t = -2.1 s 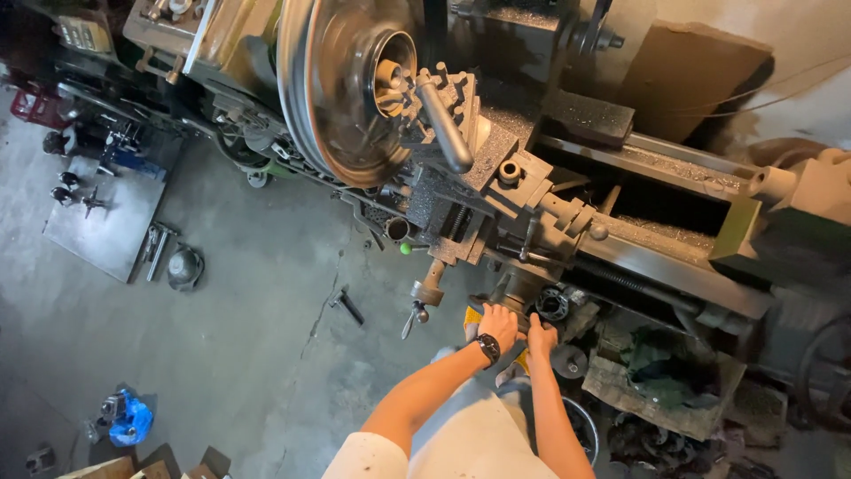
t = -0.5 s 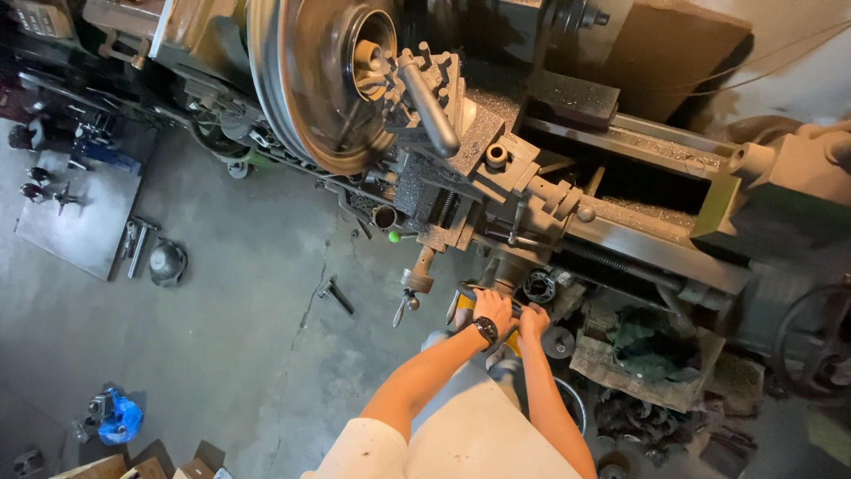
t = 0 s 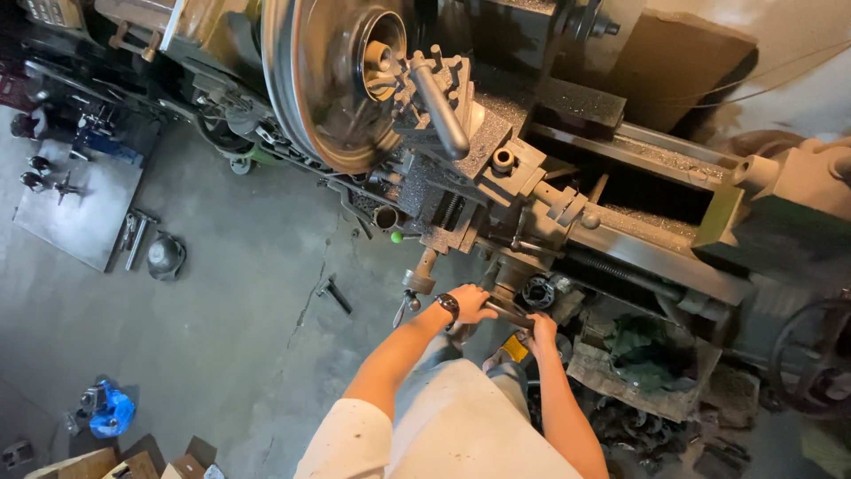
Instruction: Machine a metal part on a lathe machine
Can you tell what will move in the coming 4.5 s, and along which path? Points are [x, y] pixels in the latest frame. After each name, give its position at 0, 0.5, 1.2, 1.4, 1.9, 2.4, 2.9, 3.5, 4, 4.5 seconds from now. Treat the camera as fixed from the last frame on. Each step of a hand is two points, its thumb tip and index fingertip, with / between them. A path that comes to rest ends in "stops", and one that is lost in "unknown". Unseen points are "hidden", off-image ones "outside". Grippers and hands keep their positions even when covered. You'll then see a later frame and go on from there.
left hand: [498, 316]/[482, 303] [511, 322]/[499, 309] [496, 313]/[482, 291] [500, 314]/[483, 300] [516, 323]/[496, 305] [527, 332]/[509, 307] [447, 292]/[441, 278] [443, 294]/[427, 280] [440, 298]/[417, 286] [442, 292]/[423, 268]
right hand: [526, 315]/[531, 312] [529, 303]/[533, 312] [527, 307]/[533, 305] [529, 309]/[535, 309] [526, 300]/[534, 310] [526, 315]/[533, 314] [529, 316]/[535, 319] [524, 316]/[526, 317] [534, 312]/[526, 319] [512, 329]/[523, 327]

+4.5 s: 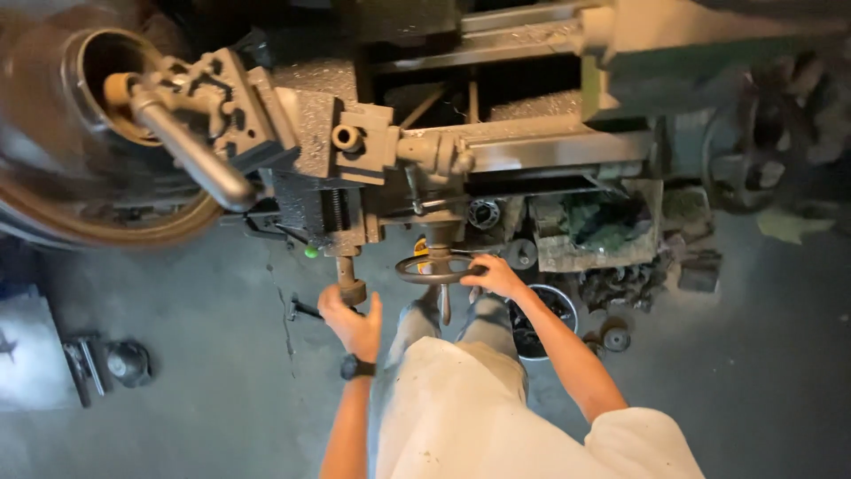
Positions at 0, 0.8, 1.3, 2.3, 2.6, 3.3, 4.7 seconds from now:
left hand: [371, 294]/[336, 285] [434, 264]/[404, 280] [421, 269]/[418, 280] [441, 267]/[446, 280] [452, 258]/[431, 278] [427, 260]/[420, 263] [435, 259]/[430, 265]
right hand: [460, 285]/[470, 275] [436, 284]/[456, 279] [438, 281]/[453, 267] [444, 281]/[464, 276] [435, 281]/[458, 277] [455, 282]/[465, 267] [440, 280]/[451, 261]

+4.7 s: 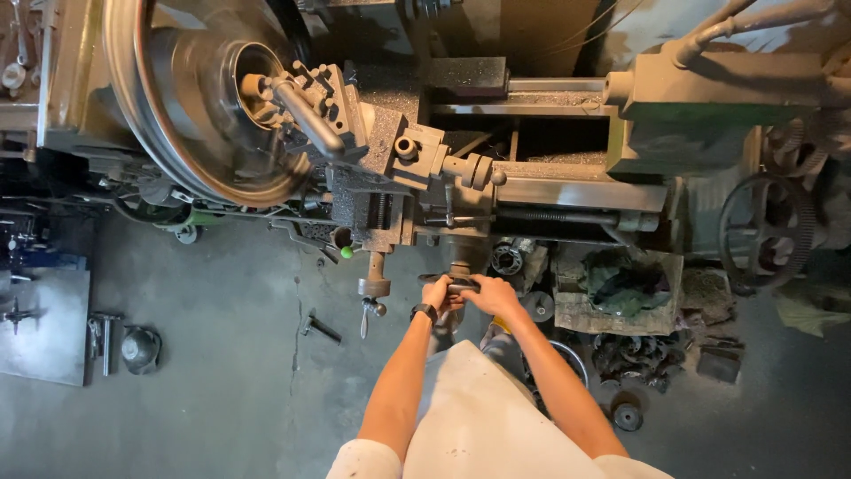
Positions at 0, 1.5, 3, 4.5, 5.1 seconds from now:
left hand: [455, 280]/[449, 287] [460, 281]/[457, 290] [475, 279]/[465, 297] [478, 274]/[466, 293] [456, 280]/[452, 289]
right hand: [458, 291]/[470, 279] [444, 291]/[468, 289] [451, 291]/[479, 292] [458, 294]/[475, 296] [451, 295]/[469, 286]

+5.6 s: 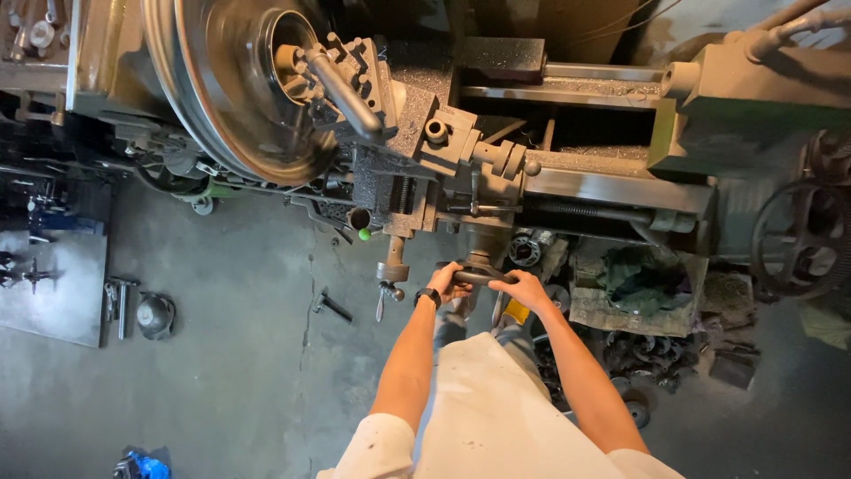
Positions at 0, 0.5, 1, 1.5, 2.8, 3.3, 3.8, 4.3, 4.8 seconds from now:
left hand: [462, 266]/[454, 273] [493, 268]/[478, 288] [474, 270]/[465, 275] [463, 269]/[450, 274] [461, 269]/[441, 270] [473, 268]/[440, 273] [462, 267]/[440, 268] [456, 268]/[444, 273] [449, 260]/[432, 267]
right hand: [484, 282]/[502, 279] [472, 279]/[496, 279] [471, 283]/[490, 278] [484, 285]/[499, 283] [481, 283]/[498, 282] [472, 279]/[494, 281] [465, 281]/[484, 277] [499, 284]/[512, 272] [486, 281]/[505, 277]

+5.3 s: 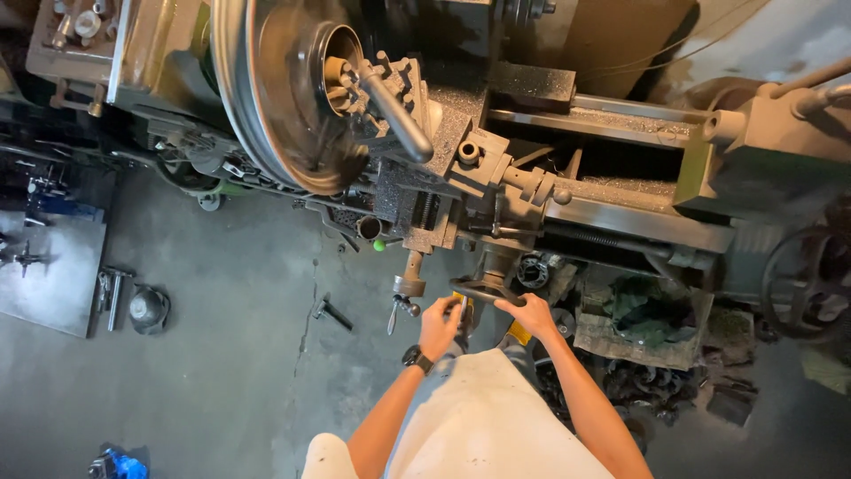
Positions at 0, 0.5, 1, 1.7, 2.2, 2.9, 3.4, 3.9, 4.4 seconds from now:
left hand: [458, 305]/[458, 299] [410, 294]/[388, 285] [408, 320]/[399, 287] [417, 318]/[406, 293] [457, 307]/[441, 278] [497, 308]/[478, 298] [512, 310]/[499, 299] [492, 299]/[469, 294] [509, 306]/[484, 294]
right hand: [493, 301]/[520, 301] [476, 299]/[512, 301] [475, 298]/[505, 312] [500, 285]/[521, 298] [513, 303]/[518, 292] [525, 291]/[534, 298] [515, 288]/[518, 287] [519, 288]/[523, 289] [526, 284]/[528, 293]

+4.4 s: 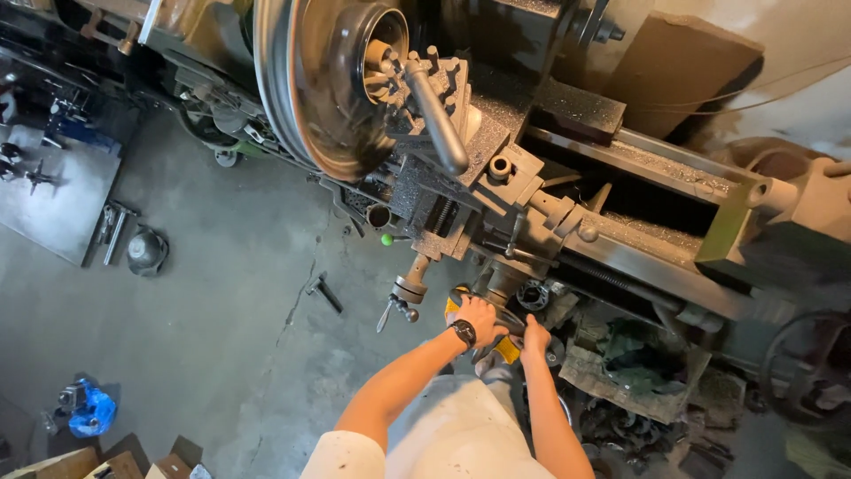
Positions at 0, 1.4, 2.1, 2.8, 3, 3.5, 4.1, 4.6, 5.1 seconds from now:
left hand: [509, 333]/[486, 314] [514, 338]/[492, 319] [491, 324]/[472, 311] [511, 342]/[498, 323] [503, 337]/[491, 315] [499, 329]/[477, 313] [514, 340]/[497, 320] [497, 329]/[480, 311] [513, 332]/[489, 316]

